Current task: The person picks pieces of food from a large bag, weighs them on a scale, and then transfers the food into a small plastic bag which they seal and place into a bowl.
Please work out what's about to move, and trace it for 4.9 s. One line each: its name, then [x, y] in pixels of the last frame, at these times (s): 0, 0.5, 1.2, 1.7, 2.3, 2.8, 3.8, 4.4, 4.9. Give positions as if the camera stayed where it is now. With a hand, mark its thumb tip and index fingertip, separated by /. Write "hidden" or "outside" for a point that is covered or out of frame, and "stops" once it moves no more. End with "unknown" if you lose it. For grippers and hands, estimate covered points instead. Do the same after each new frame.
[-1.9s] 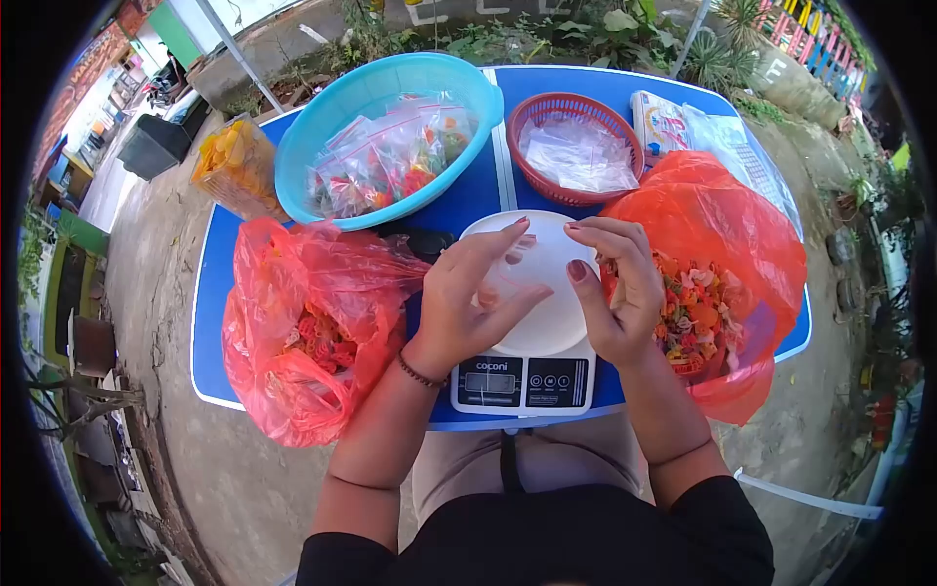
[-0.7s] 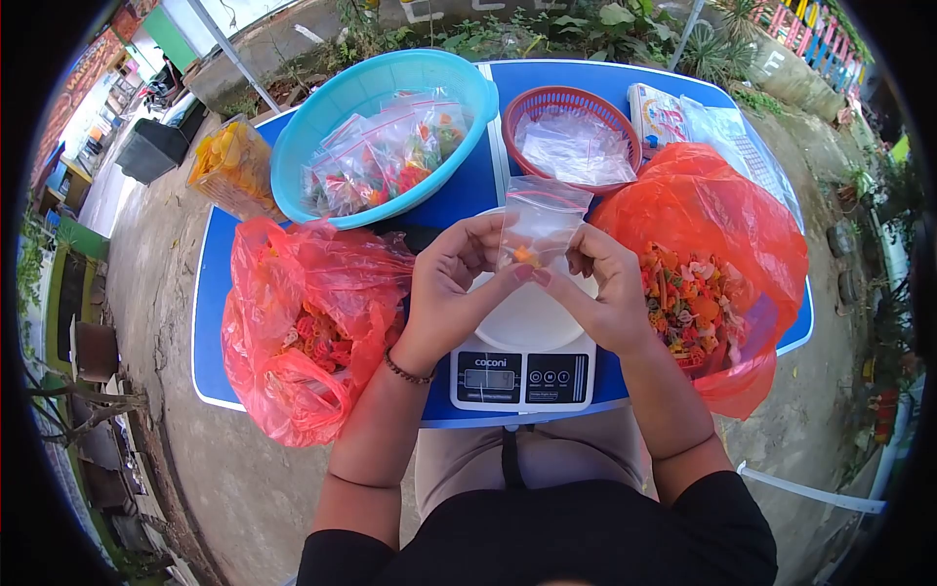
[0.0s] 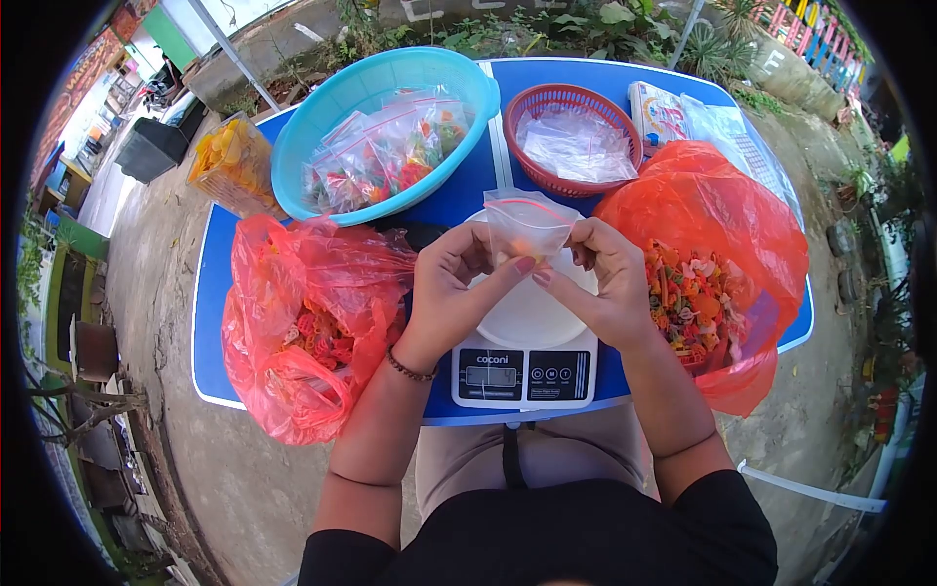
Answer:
small clear zip bag: [527, 230] [532, 226] [529, 279] [537, 276] [536, 283] [537, 283] [542, 223] [463, 162] [338, 157]
left hand: [525, 266]/[518, 241] [503, 251]/[510, 234] [516, 256]/[521, 246] [513, 255]/[513, 247] [523, 273]/[521, 266] [531, 274]/[525, 263] [512, 254]/[488, 211] [427, 218]/[417, 180] [397, 199]/[340, 172]
right hand: [540, 280]/[550, 251] [555, 262]/[549, 248] [559, 261]/[556, 251] [565, 259]/[569, 253] [550, 273]/[555, 269] [553, 274]/[558, 264] [548, 265]/[564, 244] [480, 238]/[446, 182] [349, 199]/[362, 174]

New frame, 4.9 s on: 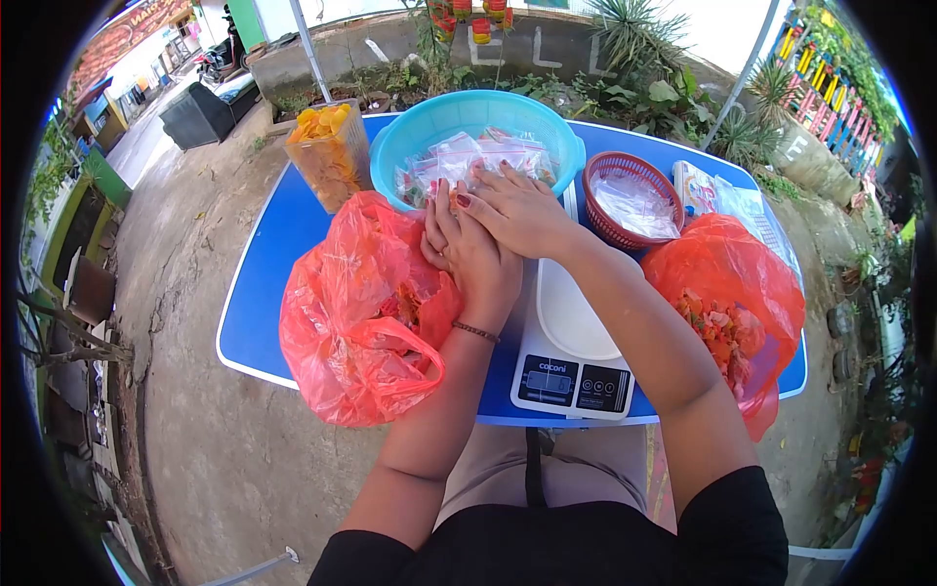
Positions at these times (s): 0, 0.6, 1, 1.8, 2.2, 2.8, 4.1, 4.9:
left hand: [503, 216]/[458, 180] [609, 301]/[630, 258] [682, 370]/[700, 352] [670, 361]/[668, 361] [667, 358]/[668, 359] [669, 357]/[669, 360] [676, 324]/[682, 327] [640, 297]/[644, 300]
right hand: [465, 205]/[467, 189] [641, 298]/[633, 276] [718, 399]/[717, 382] [702, 376]/[703, 361] [700, 376]/[701, 363] [719, 374]/[719, 357] [705, 344]/[705, 320] [692, 349]/[699, 336]

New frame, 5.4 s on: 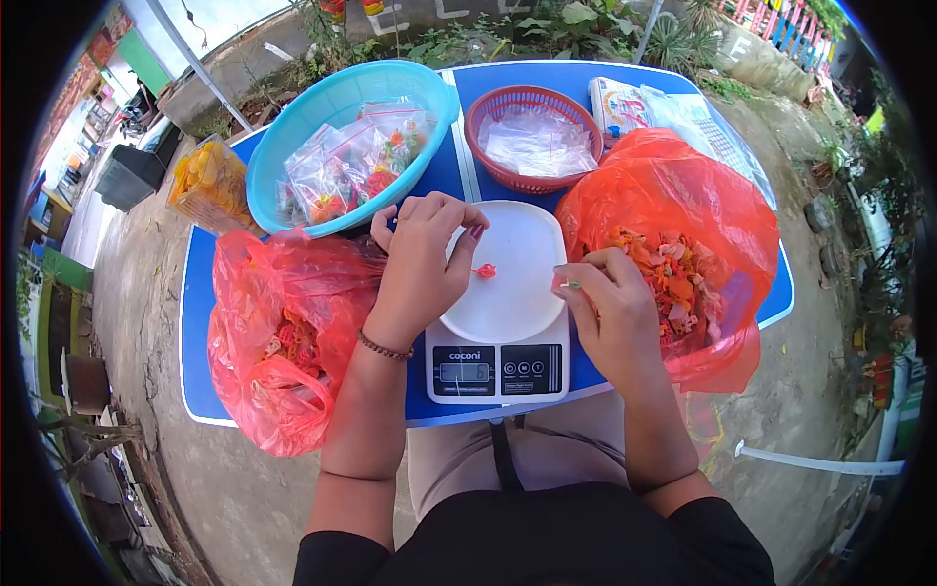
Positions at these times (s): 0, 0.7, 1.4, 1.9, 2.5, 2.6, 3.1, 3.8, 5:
pinkish-red food piece: [559, 281] [495, 283] stops
green food piece: [574, 286] [508, 257] stops
green food piece: hidden hidden hidden hidden [673, 305] [673, 307] [686, 323] [613, 335] hidden
left hand: [464, 238]/[478, 229] [461, 221]/[480, 213] [610, 279]/[625, 280] [603, 255]/[610, 255] [608, 271]/[609, 268] [602, 274]/[605, 272] [612, 272]/[611, 271] [564, 258]/[568, 243] [514, 261]/[520, 244]
right hand: [564, 292]/[563, 274] [534, 263]/[522, 245] [646, 293]/[634, 275] [662, 307]/[662, 292] [674, 316]/[678, 296] [676, 316]/[679, 298] [689, 332]/[693, 316] [615, 349]/[619, 326] [545, 259]/[542, 240]

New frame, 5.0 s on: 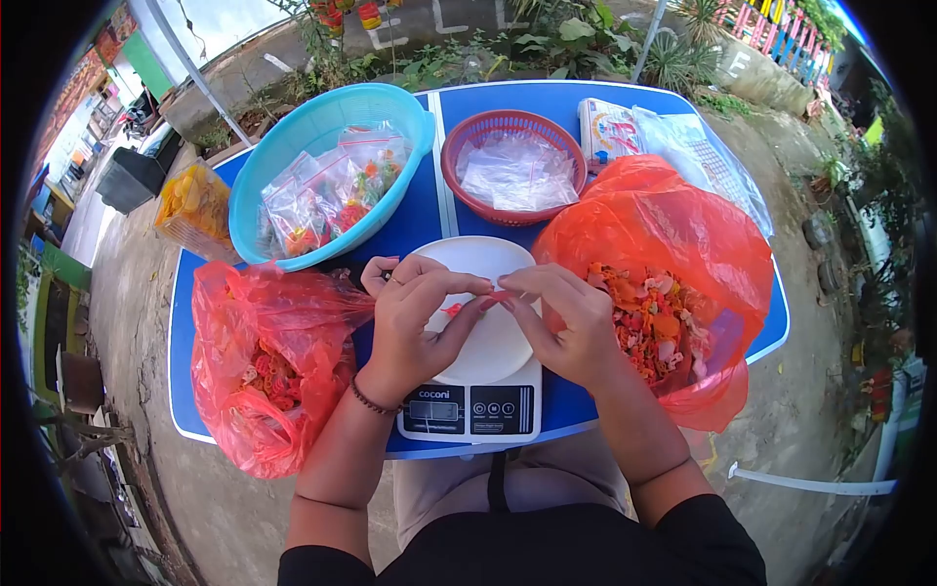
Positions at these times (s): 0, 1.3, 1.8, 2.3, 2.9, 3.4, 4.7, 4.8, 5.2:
small clear zip bag: hidden hidden hidden hidden [501, 206] [440, 243] [464, 295] [465, 296] [457, 299]
left hand: [482, 304]/[486, 289] [588, 347]/[600, 334] [453, 296]/[460, 290] [465, 261]/[471, 246] [488, 230]/[487, 215] [427, 247]/[449, 236] [453, 295]/[454, 289] [456, 296]/[458, 286] [481, 314]/[463, 254]
right hand: [513, 303]/[510, 284] [604, 334]/[599, 321] [524, 335]/[521, 304] [526, 271]/[517, 252] [533, 209]/[522, 201] [486, 294]/[471, 281] [484, 307]/[476, 298] [480, 315]/[473, 301] [463, 349]/[465, 312]

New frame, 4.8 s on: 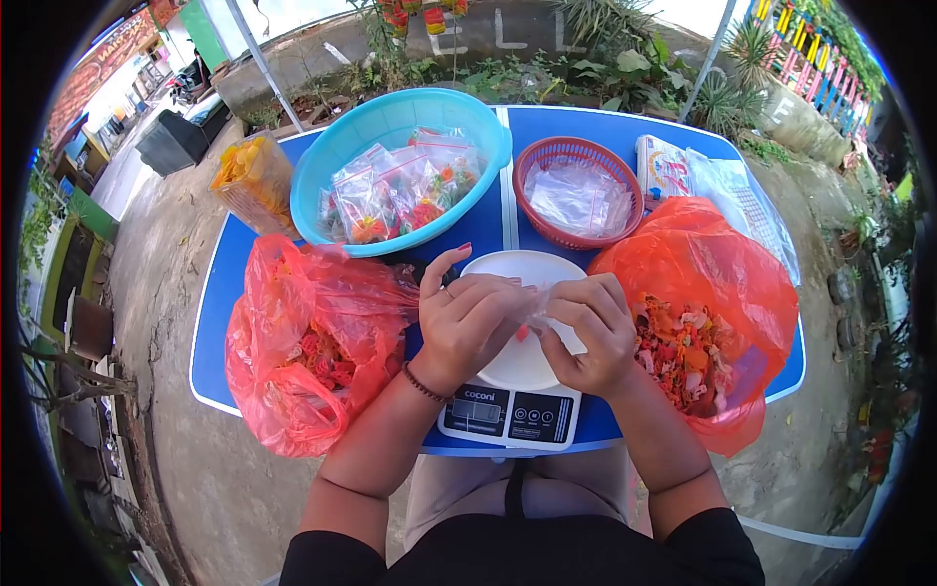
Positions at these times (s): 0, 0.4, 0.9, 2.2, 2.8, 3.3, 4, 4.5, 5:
small clear zip bag: [533, 305] [526, 307] [518, 297] [497, 282] [493, 280] [492, 275] [506, 282] [513, 283] [500, 286]
yellow food piece: hidden hidden hidden hidden hidden hidden [559, 305] [520, 305] [479, 304]
left hand: [522, 304]/[528, 294] [544, 324]/[539, 266] [527, 298]/[522, 257] [534, 299]/[508, 243] [527, 288]/[505, 236] [525, 284]/[500, 235] [533, 294]/[515, 243] [534, 297]/[519, 247] [535, 300]/[509, 239]
right hand: [543, 324]/[543, 310] [523, 354]/[532, 319] [535, 334]/[536, 300] [556, 306]/[545, 294] [543, 309]/[535, 284] [536, 314]/[526, 302] [559, 296]/[563, 278] [564, 297]/[561, 285] [557, 301]/[549, 290]

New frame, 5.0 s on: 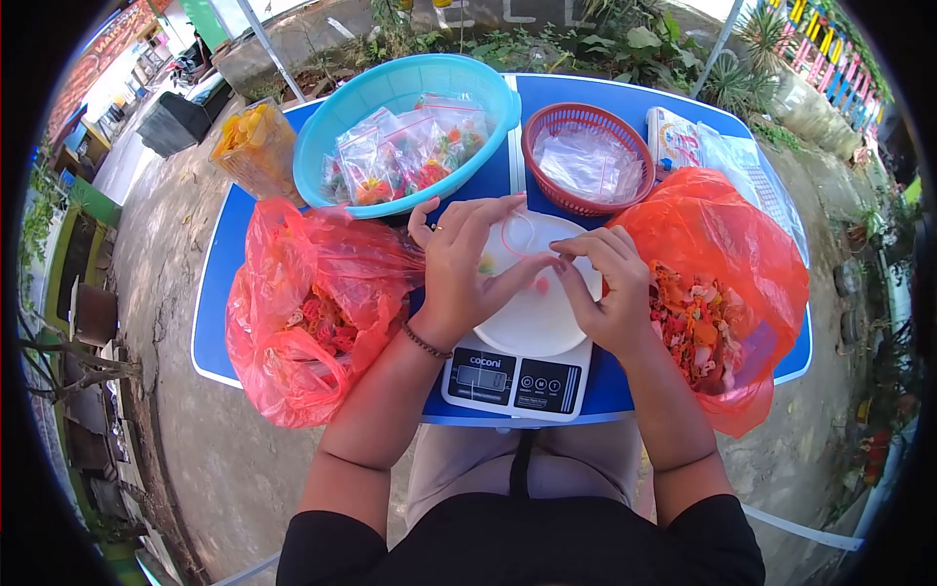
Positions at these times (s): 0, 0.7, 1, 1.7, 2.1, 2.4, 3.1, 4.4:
small clear zip bag: [508, 246] [541, 252] [500, 231] [539, 264] [551, 261] [553, 263] [558, 277] [544, 212]
left hand: [544, 262]/[518, 198] [552, 282]/[546, 223] [524, 243]/[508, 191] [556, 292]/[545, 227] [551, 274]/[532, 228] [537, 255]/[535, 235] [546, 268]/[546, 260] [523, 241]/[517, 209]
right hand: [567, 265]/[559, 253] [568, 257]/[568, 238] [539, 287]/[527, 271] [565, 269]/[564, 256] [580, 248]/[580, 238] [576, 261]/[578, 250] [570, 269]/[571, 262] [565, 265]/[592, 220]

